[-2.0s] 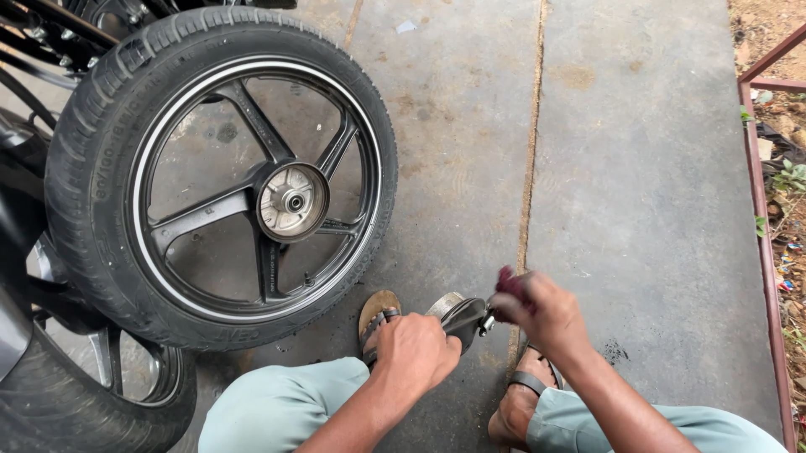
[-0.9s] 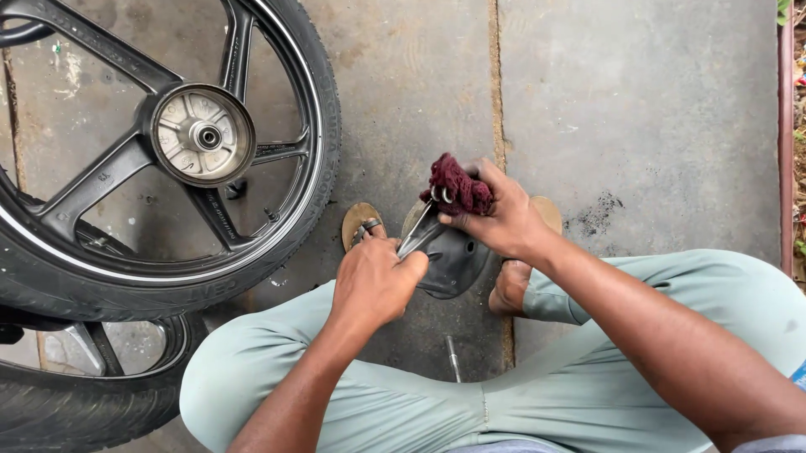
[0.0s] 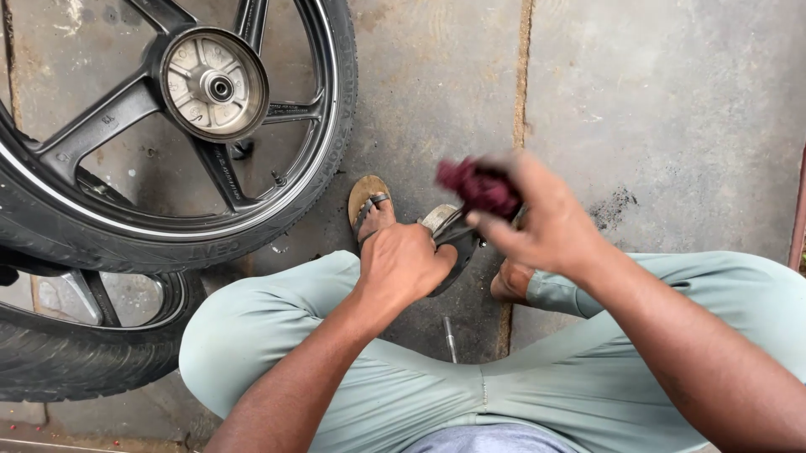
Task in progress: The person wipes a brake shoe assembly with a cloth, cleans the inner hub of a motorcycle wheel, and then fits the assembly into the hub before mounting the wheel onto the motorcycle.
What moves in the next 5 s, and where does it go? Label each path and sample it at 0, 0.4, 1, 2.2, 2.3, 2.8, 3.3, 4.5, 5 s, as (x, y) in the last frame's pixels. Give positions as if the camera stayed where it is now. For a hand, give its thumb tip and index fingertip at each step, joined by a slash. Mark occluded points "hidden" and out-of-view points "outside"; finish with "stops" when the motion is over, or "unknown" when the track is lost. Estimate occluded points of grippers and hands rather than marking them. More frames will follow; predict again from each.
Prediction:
brake shoe assembly: (450, 243) (436, 222) (433, 174) (437, 219) (434, 220) (443, 222) (427, 215) (438, 209) (440, 208)
maroon cloth: (480, 187) (443, 203) (487, 155) (452, 246) (457, 251) (468, 222) (456, 231) (446, 172) (511, 192)
left hand: (446, 251)/(421, 262) (432, 226)/(408, 240) (406, 195)/(395, 217) (455, 248)/(427, 251) (453, 251)/(425, 256) (446, 243)/(423, 251) (435, 244)/(414, 252) (434, 230)/(411, 233) (437, 229)/(418, 239)
right hand: (474, 210)/(485, 156) (467, 239)/(457, 211) (485, 187)/(494, 171) (474, 240)/(451, 243) (474, 242)/(457, 246) (487, 196)/(501, 181) (452, 226)/(436, 197) (478, 187)/(470, 180) (521, 167)/(525, 142)

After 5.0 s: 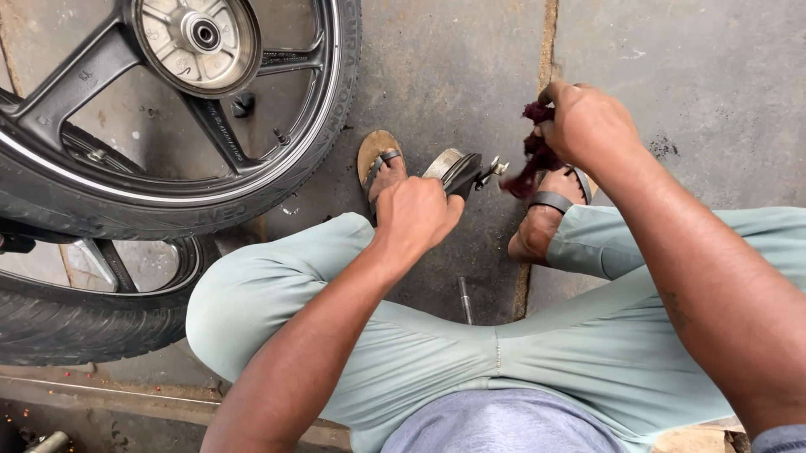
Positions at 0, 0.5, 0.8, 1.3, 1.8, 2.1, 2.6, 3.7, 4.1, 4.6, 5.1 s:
brake shoe assembly: (456, 175) (467, 197) (494, 176) (483, 185) (488, 182) (488, 182) (488, 182) (493, 189) (503, 184) (462, 81) (486, 147)
maroon cloth: (534, 154) (546, 133) (548, 139) (527, 149) (457, 191) (475, 193) (426, 190) (510, 144) (545, 129) outside outside
left hand: (452, 198)/(432, 209) (461, 193)/(441, 201) (473, 182)/(469, 200) (473, 206)/(452, 203) (494, 222)/(495, 178) (471, 207)/(481, 177) (426, 187)/(405, 188) (487, 169)/(467, 145) (492, 184)/(470, 179) (460, 78)/(427, 104) (376, 191)/(374, 206)
right hand: (546, 125)/(551, 96) (573, 116)/(567, 93) (571, 124)/(566, 100) (544, 138)/(544, 116) (534, 152)/(533, 124) (527, 160)/(526, 136) (539, 154)/(536, 130) (522, 151)/(522, 131) (558, 140)/(563, 127) (534, 15)/outside outside

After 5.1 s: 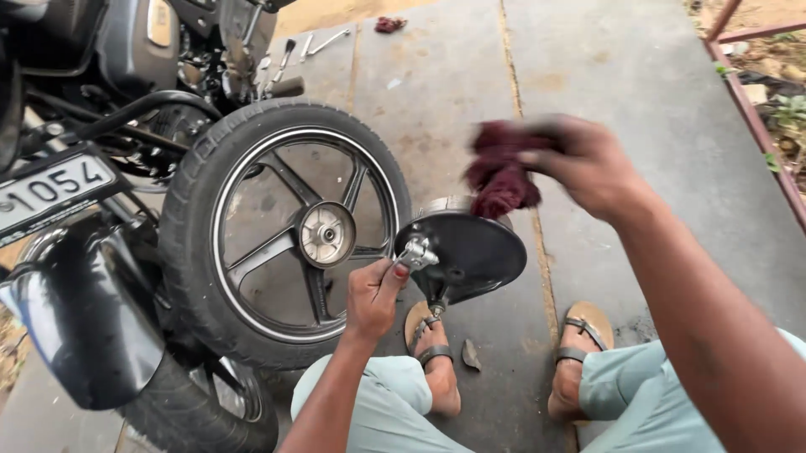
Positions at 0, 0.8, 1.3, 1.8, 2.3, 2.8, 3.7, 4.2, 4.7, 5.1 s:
brake shoe assembly: (461, 252) (446, 233) (452, 271) (438, 264) (449, 271) (440, 269) (410, 256) (394, 258) (391, 270) (425, 266)
maroon cloth: (504, 170) (493, 331) (474, 344) (488, 350) (489, 426) (468, 409) (465, 403) (461, 379) (437, 376) (508, 219)
left hand: (402, 265)/(400, 284) (375, 273)/(398, 297) (452, 288)/(450, 298) (436, 308)/(450, 284) (438, 316)/(449, 283) (430, 309)/(445, 282) (379, 274)/(419, 253) (366, 263)/(411, 248) (374, 271)/(403, 267) (402, 283)/(436, 274)
right hand: (527, 160)/(512, 135) (474, 311)/(476, 301) (468, 317)/(484, 313) (471, 347)/(460, 314) (463, 443)/(457, 432) (456, 418)/(423, 383) (443, 412)/(450, 388) (446, 359)/(446, 359) (432, 368)/(418, 342) (511, 240)/(507, 200)

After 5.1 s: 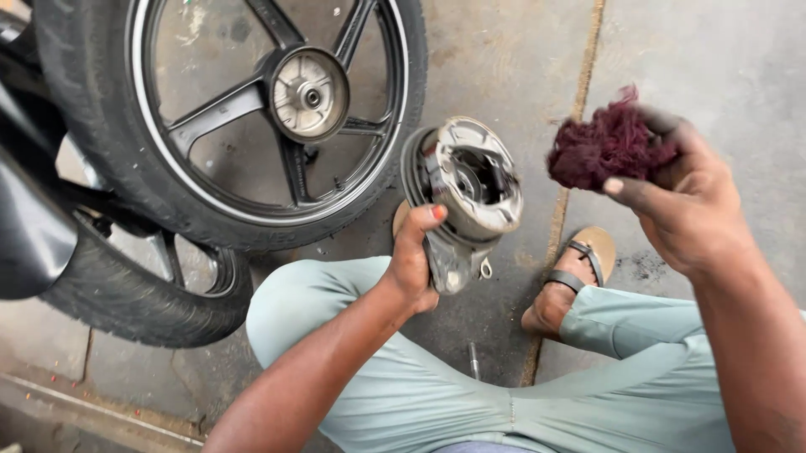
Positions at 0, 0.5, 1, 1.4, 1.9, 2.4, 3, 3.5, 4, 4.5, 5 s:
brake shoe assembly: (462, 186) (498, 220) (530, 263) (516, 252) (466, 197) (446, 189) (448, 188) (460, 183) (498, 198) (550, 206) (571, 207)
maroon cloth: (607, 148) (551, 282) (624, 168) (602, 264) (540, 229) (511, 222) (493, 216) (526, 224) (574, 216) (554, 299) (593, 302)
left hand: (434, 211)/(476, 200) (481, 259)/(497, 240) (505, 325)/(511, 219) (492, 302)/(506, 219) (459, 217)/(487, 208) (421, 190)/(467, 189) (413, 191)/(467, 192) (410, 193)/(476, 187) (441, 228)/(488, 219) (473, 247)/(510, 235) (475, 246)/(517, 236)
right hand: (602, 181)/(615, 117) (590, 238)/(573, 241) (658, 177)/(635, 162) (606, 226)/(589, 220) (581, 239)/(563, 223) (532, 234)/(521, 225) (500, 263)/(492, 238) (526, 273)/(519, 246) (564, 223)/(561, 195) (557, 270)/(540, 241) (595, 259)/(591, 234)

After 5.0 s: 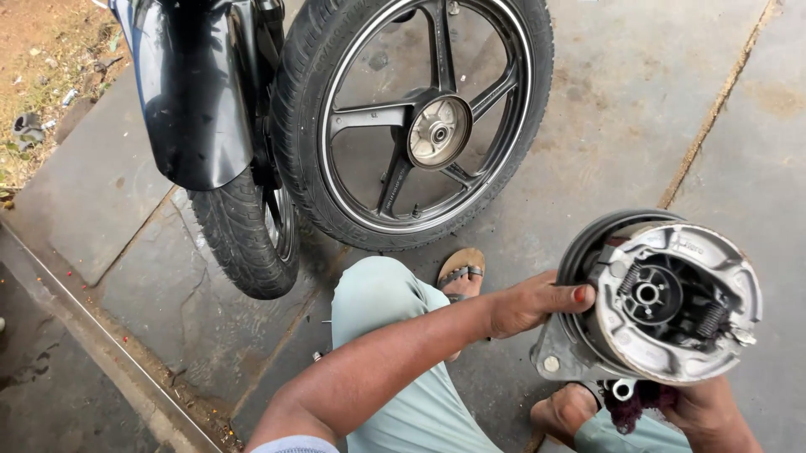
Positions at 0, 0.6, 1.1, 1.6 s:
brake shoe assembly: (655, 302) (615, 330) (581, 308) (596, 330)
maroon cloth: (636, 403) (614, 370) (593, 357) (656, 362)
detached five-spoke motorcycle wheel: (422, 118) (422, 118) (417, 127) (439, 111)
left hand: (586, 289)/(612, 301) (432, 117)/(401, 76) (343, 63)/(293, 46) (369, 63)/(335, 31)
right hand: (652, 363)/(654, 338) (622, 335)/(615, 341) (598, 328)/(591, 331) (652, 330)/(658, 330)

